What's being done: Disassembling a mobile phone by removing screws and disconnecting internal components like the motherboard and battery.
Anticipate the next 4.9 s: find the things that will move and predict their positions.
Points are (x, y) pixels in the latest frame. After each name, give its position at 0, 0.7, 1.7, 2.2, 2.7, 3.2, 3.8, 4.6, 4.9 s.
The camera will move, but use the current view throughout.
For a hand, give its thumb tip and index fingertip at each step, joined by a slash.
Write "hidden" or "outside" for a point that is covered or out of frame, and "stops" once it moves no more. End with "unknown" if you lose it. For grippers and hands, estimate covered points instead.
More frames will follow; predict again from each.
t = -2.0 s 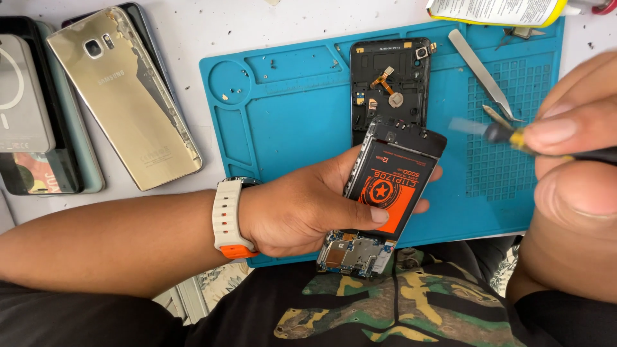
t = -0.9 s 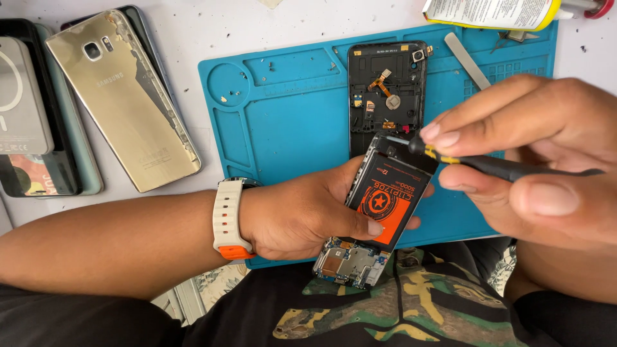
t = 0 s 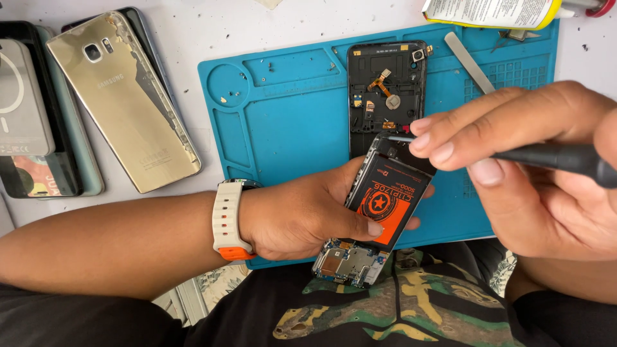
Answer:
black and yellow screwdriver: (506, 153) (504, 157) (504, 143) (519, 89) (523, 90) (390, 156) (380, 168) (369, 165) (369, 160)
left hand: (383, 234)/(418, 165) (381, 232)/(416, 163) (381, 232)/(416, 165) (381, 235)/(420, 175) (380, 232)/(419, 170) (382, 227)/(415, 182) (383, 234)/(420, 180) (381, 234)/(424, 168) (377, 229)/(416, 151)
right hand: (480, 154)/(482, 138) (475, 157)/(463, 145) (480, 142)/(476, 134) (496, 94)/(472, 76) (488, 109)/(502, 38) (404, 150)/(380, 134) (400, 148)/(373, 137) (384, 160)/(362, 134) (384, 153)/(363, 129)

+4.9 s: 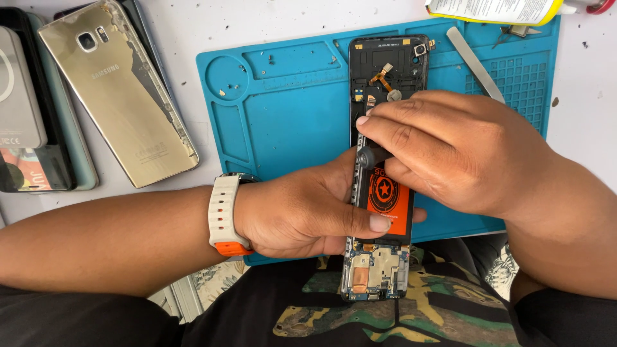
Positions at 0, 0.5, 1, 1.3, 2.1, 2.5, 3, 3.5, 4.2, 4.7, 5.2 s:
opened phone with orange battery: (384, 200) (385, 197) (388, 203) (386, 199) (386, 195) (387, 195) (387, 178) (388, 177) (382, 165) stops
black and yellow screwdriver: (371, 155) (373, 153) (386, 150) (375, 153) (466, 59) (469, 47) (467, 51) (528, 41) (547, 89) (516, 53) (496, 44)
curved metal tweezers: (478, 68) (478, 68) (478, 68) (478, 68) (478, 68) (478, 68) (478, 68) (478, 68) (478, 68) (478, 68) (477, 55)
black plastic speaker cover: hidden hidden hidden hidden (418, 87) (415, 82) (406, 77) (389, 72) stops
small blue circuit board: hidden hidden hidden hidden (396, 129) (399, 126) (395, 109) (397, 113) (384, 94) stops
small round vibration motor: hidden hidden hidden hidden hidden hidden (390, 116) (391, 120) (379, 100) stops
left hand: (381, 224)/(418, 147) (383, 218)/(419, 140) (384, 224)/(427, 169) (381, 222)/(425, 159) (381, 220)/(417, 150) (381, 222)/(422, 151) (383, 209)/(419, 134) (384, 210)/(422, 135) (380, 192)/(409, 119) stops
right hand: (386, 148)/(365, 124) (383, 146)/(363, 122) (398, 138)/(372, 132) (386, 138)/(370, 129) (435, 45)/(419, 38) (430, 47)/(419, 32) (425, 50)/(414, 40) (474, 53)/(459, 32) (612, 84)/(571, 61) (493, 55)/(500, 23) (469, 73)/(480, 51)

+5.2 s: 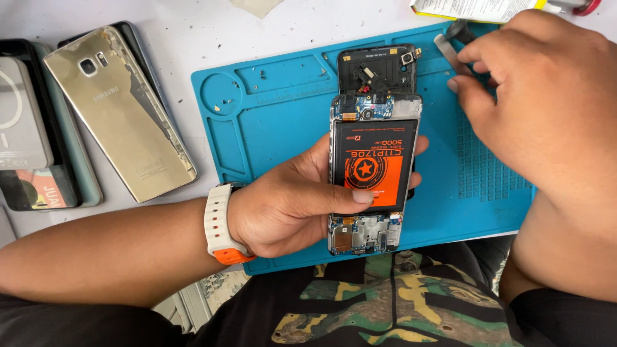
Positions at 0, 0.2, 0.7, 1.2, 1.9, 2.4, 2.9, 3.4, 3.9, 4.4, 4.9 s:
black and yellow screwdriver: (474, 53) (454, 29) stops
curved metal tweezers: (458, 64) (458, 63) (473, 68) (498, 76) (467, 76) (455, 70) (468, 81) (459, 72) (458, 74) (456, 78) (466, 79)
small blue circuit board: (369, 107) (371, 108) (372, 109) (371, 110) (370, 109) (370, 107) (370, 108) (375, 111) (380, 116) (383, 122) (379, 116)
small round vibration motor: (366, 114) (369, 113) (369, 114) (369, 117) (366, 114) (366, 113) (366, 113) (371, 118) (375, 123) (378, 129) (374, 122)
left hand: (369, 199)/(399, 126) (372, 200)/(400, 127) (370, 200)/(400, 126) (370, 203)/(402, 132) (370, 199)/(402, 125) (367, 197)/(402, 124) (369, 199)/(401, 125) (369, 201)/(402, 129) (372, 204)/(405, 137) (373, 210)/(409, 143) (371, 205)/(404, 136)
right hand: (459, 78)/(468, 56) (472, 81)/(465, 52) unknown

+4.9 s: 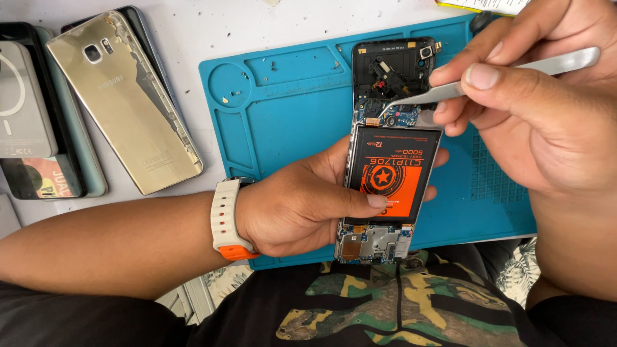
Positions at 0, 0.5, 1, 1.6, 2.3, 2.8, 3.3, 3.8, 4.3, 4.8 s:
opened phone with orange battery: (389, 182) (388, 179) (386, 175) (387, 175) (384, 171) (387, 176) (384, 174) (383, 171) (391, 196) (391, 191)
curved metal tweezers: (496, 78) (526, 56) (519, 52) (522, 50) (508, 50) (511, 47) (515, 51) (518, 45) (518, 33) (533, 35)
small blue circuit board: (395, 114) (393, 112) (390, 105) (388, 105) (385, 101) (390, 104) (389, 100) (388, 82) (403, 73) (392, 84)
small round vibration motor: (390, 120) (388, 119) (385, 114) (383, 114) (380, 109) (384, 114) (382, 109) (380, 105) (404, 141) (400, 132)
left hand: (384, 207)/(420, 135) (383, 207)/(419, 136) (384, 201)/(419, 131) (383, 201)/(417, 130) (382, 200)/(414, 124) (382, 203)/(415, 132) (381, 204)/(411, 124) (378, 203)/(410, 119) (383, 229)/(427, 156) (382, 224)/(427, 149)
right hand: (476, 71)/(495, 57) (562, 17)/(514, 45) (528, 22)/(497, 45) (538, 17)/(517, 34) (521, 25)/(494, 38) (517, 21)/(487, 39) (528, 28)/(493, 42) (553, 22)/(504, 30) (544, 4)/(511, 16) (588, 12)/(530, 19)

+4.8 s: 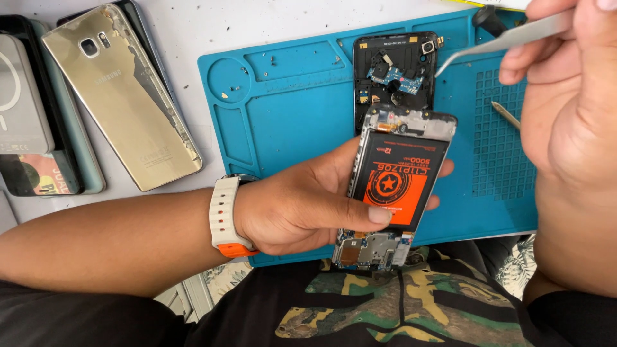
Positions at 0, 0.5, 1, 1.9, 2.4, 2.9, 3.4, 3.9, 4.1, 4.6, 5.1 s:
opened phone with orange battery: (394, 188) (396, 188) (396, 186) (396, 185) (392, 176) (392, 178) (389, 174) stops
curved metal tweezers: (538, 31) (511, 82) (522, 89) (506, 115) (506, 80) (503, 63) (500, 91) (502, 75) (497, 68) (505, 62) (515, 41)
small round vibration motor: (403, 128) (402, 129) (400, 126) (399, 128) (389, 117) (389, 121) (387, 116) (386, 113) (386, 113) (399, 111) (407, 74)
left hand: (385, 221)/(430, 146) (386, 220)/(432, 144) (384, 218)/(433, 143) (385, 212)/(433, 143) (382, 197)/(428, 133) (384, 196)/(429, 137) (379, 189)/(426, 130) (382, 188)/(419, 128) (381, 190)/(417, 126) (381, 187)/(419, 125) (382, 193)/(416, 125)
right hand: (595, 7)/(535, 14) (546, 61)/(500, 61) (571, 73)/(540, 76) (577, 98)/(519, 96) (547, 53)/(498, 62) (521, 31)/(487, 57) (540, 74)/(494, 72) (454, 88)/(471, 61) (466, 71)/(481, 39) (489, 54)/(499, 23) (492, 29)/(484, 31)

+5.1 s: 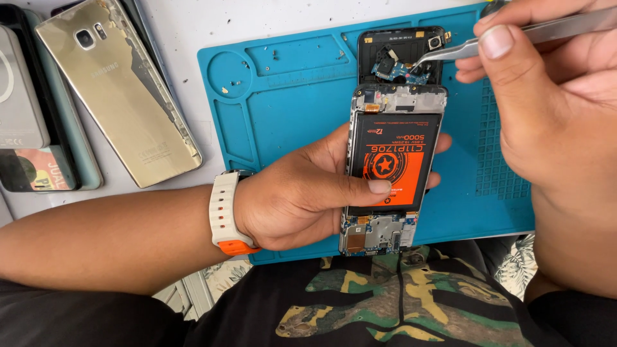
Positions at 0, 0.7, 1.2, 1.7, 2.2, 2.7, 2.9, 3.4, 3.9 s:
opened phone with orange battery: (391, 170) (364, 124) (363, 117) (424, 81) (417, 138) (363, 89) (359, 88) (357, 93) (356, 86)
curved metal tweezers: (525, 37) (565, 90) (486, 95) (519, 89) (553, 84) (529, 133) (528, 121) (527, 141) (572, 167)
left hand: (387, 192)/(421, 123) (356, 130)/(392, 71) (326, 96)/(403, 74) (264, 96)/(398, 88) (349, 136)/(443, 132) (301, 86)/(405, 67) (295, 82)/(402, 64) (296, 83)/(401, 68) (301, 80)/(404, 65)
right hand: (502, 23)/(493, 26) (610, 37)/(560, 48) (437, 111)/(426, 90) (542, 38)/(544, 31) (596, 39)/(501, 25) (587, 170)/(516, 102) (588, 148)/(538, 69) (546, 143)/(480, 84) (500, 196)/(469, 159)

